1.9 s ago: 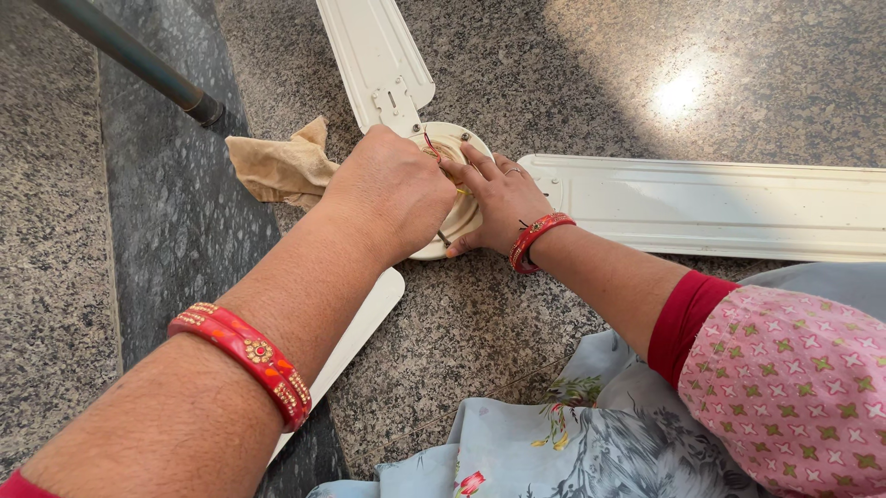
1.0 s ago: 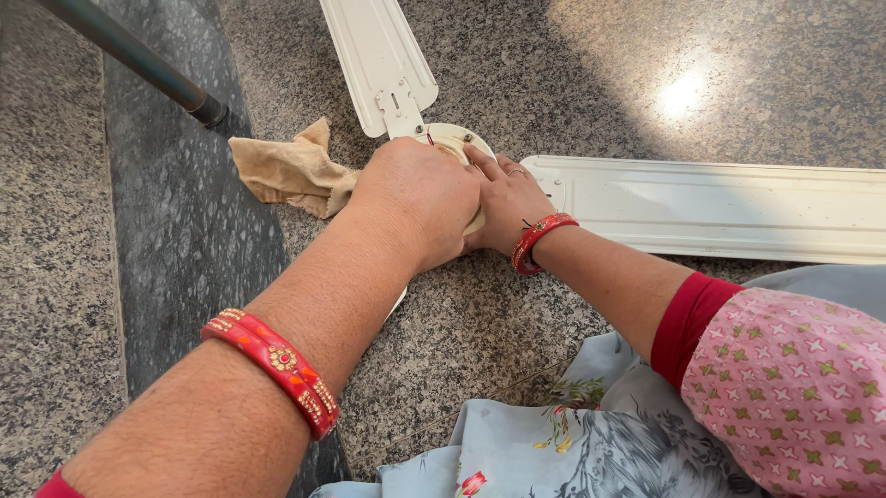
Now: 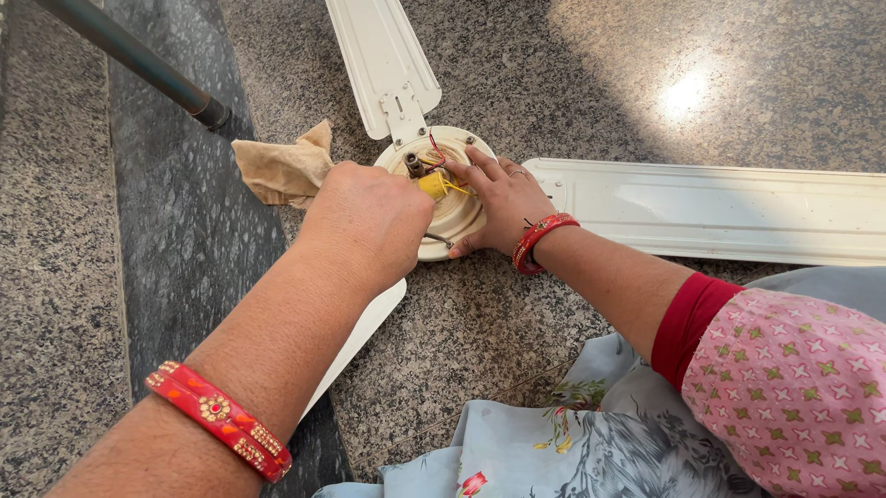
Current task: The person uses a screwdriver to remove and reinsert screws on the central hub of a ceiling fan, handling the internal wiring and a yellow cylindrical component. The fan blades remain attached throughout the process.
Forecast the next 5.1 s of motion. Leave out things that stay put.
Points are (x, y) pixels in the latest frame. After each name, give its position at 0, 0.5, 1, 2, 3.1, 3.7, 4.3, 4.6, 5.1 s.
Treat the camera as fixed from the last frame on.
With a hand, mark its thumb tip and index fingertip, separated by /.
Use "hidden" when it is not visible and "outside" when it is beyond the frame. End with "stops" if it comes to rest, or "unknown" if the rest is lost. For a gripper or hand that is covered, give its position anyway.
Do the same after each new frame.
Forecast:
green-handled screwdriver: (431, 237) (440, 239) hidden hidden (438, 151) (428, 146) (441, 213) (446, 242) (448, 244)
left hand: (397, 231)/(395, 228) (412, 233)/(405, 232) (437, 243)/(416, 235) (451, 234)/(450, 215) (455, 213)/(444, 207) (446, 229)/(432, 213) (441, 246)/(423, 205) (438, 228)/(423, 214) (439, 240)/(439, 201)
right hand: (454, 264)/(450, 162) (455, 262)/(449, 161) (457, 261)/(448, 162) (460, 246)/(460, 171) (454, 246)/(459, 166) (458, 258)/(463, 165) stops

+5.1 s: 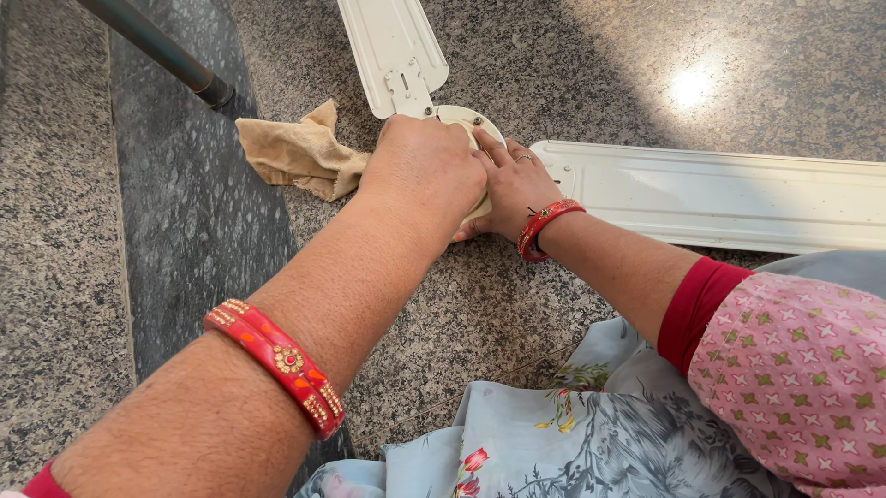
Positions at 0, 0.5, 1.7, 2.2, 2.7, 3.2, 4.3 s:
green-handled screwdriver: (453, 226) (454, 227) (414, 138) (416, 133) hidden hidden hidden
left hand: (444, 221)/(445, 182) (446, 200)/(438, 182) (453, 210)/(440, 179) (446, 212)/(434, 176) (441, 217)/(432, 200) (460, 207)/(466, 184) (459, 230)/(424, 199)

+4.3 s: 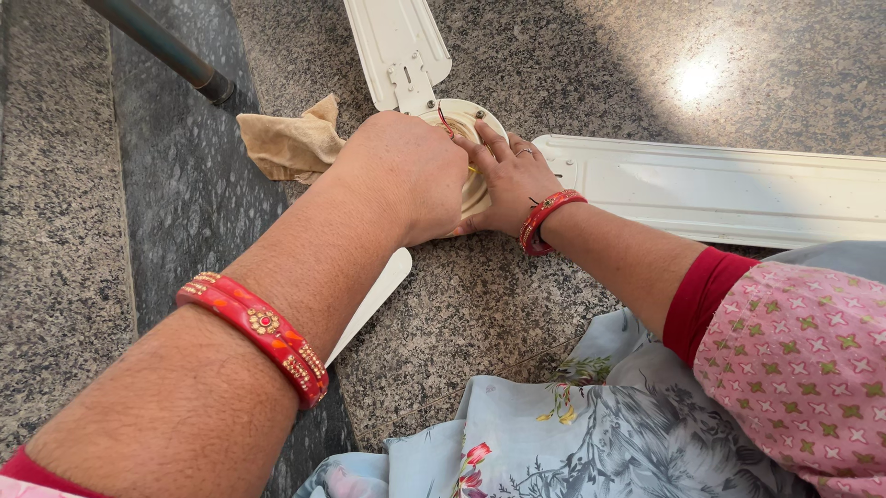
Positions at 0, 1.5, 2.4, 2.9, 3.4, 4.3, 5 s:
green-handled screwdriver: hidden (452, 210) (443, 199) (448, 206) (450, 208) (439, 192) (436, 194)
left hand: (460, 224)/(424, 192) (439, 172)/(434, 161) (422, 164)/(430, 150) (422, 182)/(421, 165) (417, 180)/(406, 180) (425, 159)/(425, 154) (410, 170)/(401, 170)

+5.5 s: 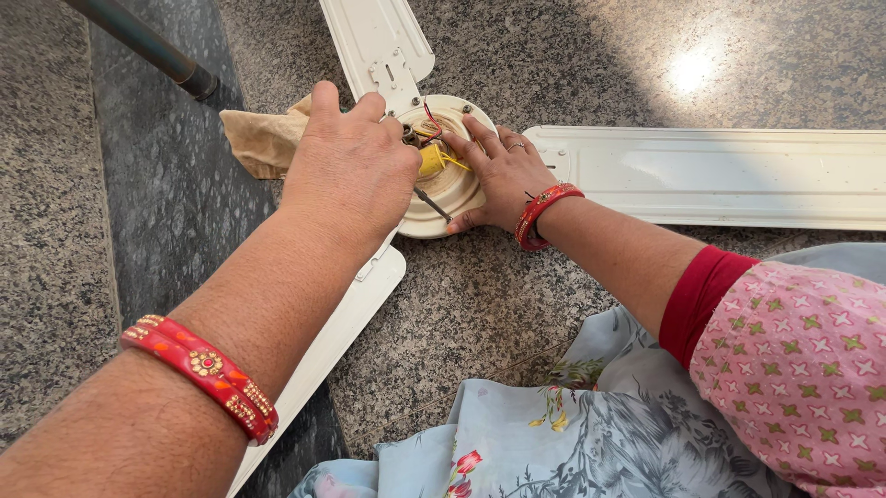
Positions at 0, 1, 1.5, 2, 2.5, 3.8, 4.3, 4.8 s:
green-handled screwdriver: (422, 195) (445, 212) (446, 212) (443, 209) (439, 206) (446, 213) (454, 215) (468, 202)
left hand: (398, 171)/(388, 175) (436, 185)/(445, 165) (434, 214)/(431, 180) (446, 226)/(442, 175) (416, 197)/(423, 169) (427, 204)/(433, 176) (436, 191)/(426, 175) (441, 195)/(440, 173)
right hand: (448, 238)/(446, 131) (448, 242)/(460, 150) (449, 242)/(462, 134) (452, 244)/(463, 142) (450, 242)/(456, 136) (453, 244)/(455, 135) (452, 241)/(462, 136) (453, 246)/(465, 142)

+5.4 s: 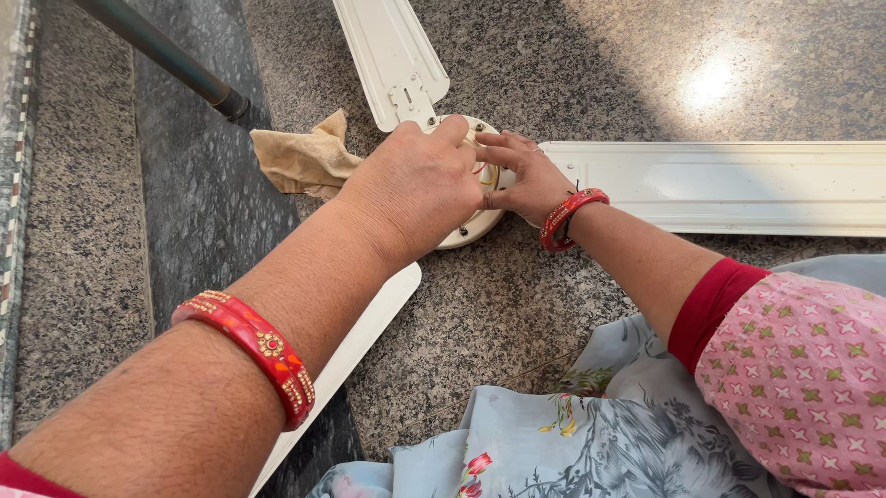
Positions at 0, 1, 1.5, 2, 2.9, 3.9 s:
green-handled screwdriver: (489, 198) (470, 209) (460, 215) (462, 215) (459, 220) (452, 209)
left hand: (445, 200)/(443, 194) (453, 196)/(456, 171) (433, 199)/(438, 175) (437, 198)/(452, 160) (434, 203)/(447, 174) (414, 188)/(424, 166)
right hand: (473, 211)/(469, 152) (453, 204)/(452, 195) (446, 224)/(434, 195) (437, 204)/(432, 197) (439, 198)/(436, 192) (433, 194)/(424, 181)

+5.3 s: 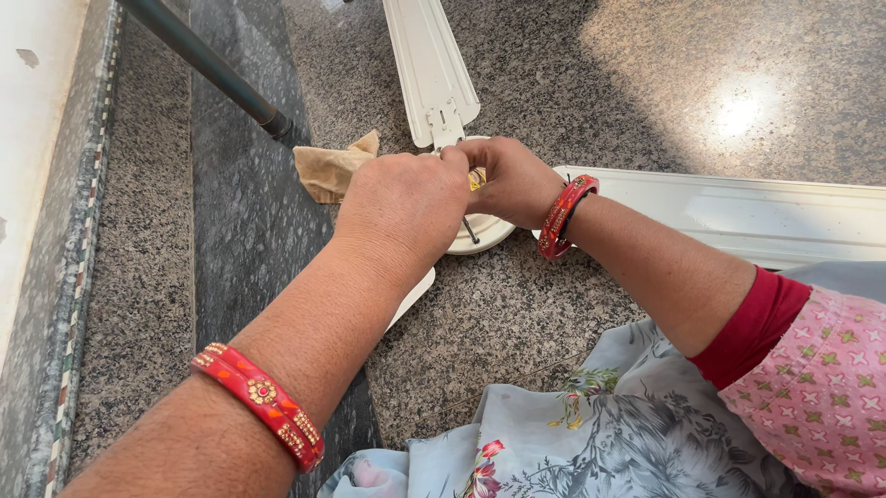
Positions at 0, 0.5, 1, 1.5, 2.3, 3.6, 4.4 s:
green-handled screwdriver: (467, 224) (459, 215) (459, 218) (454, 211) (454, 215) (460, 225) (457, 218)
left hand: (445, 193)/(436, 172) (430, 195)/(434, 170) (431, 198)/(421, 179) (425, 194)/(423, 176) (431, 196)/(416, 187) (432, 191)/(423, 175) (428, 195)/(421, 176)
right hand: (447, 213)/(440, 181) (444, 209)/(431, 187) (438, 215)/(431, 165) (439, 199)/(424, 170) (436, 209)/(430, 186) (436, 219)/(424, 184) (437, 219)/(426, 177)

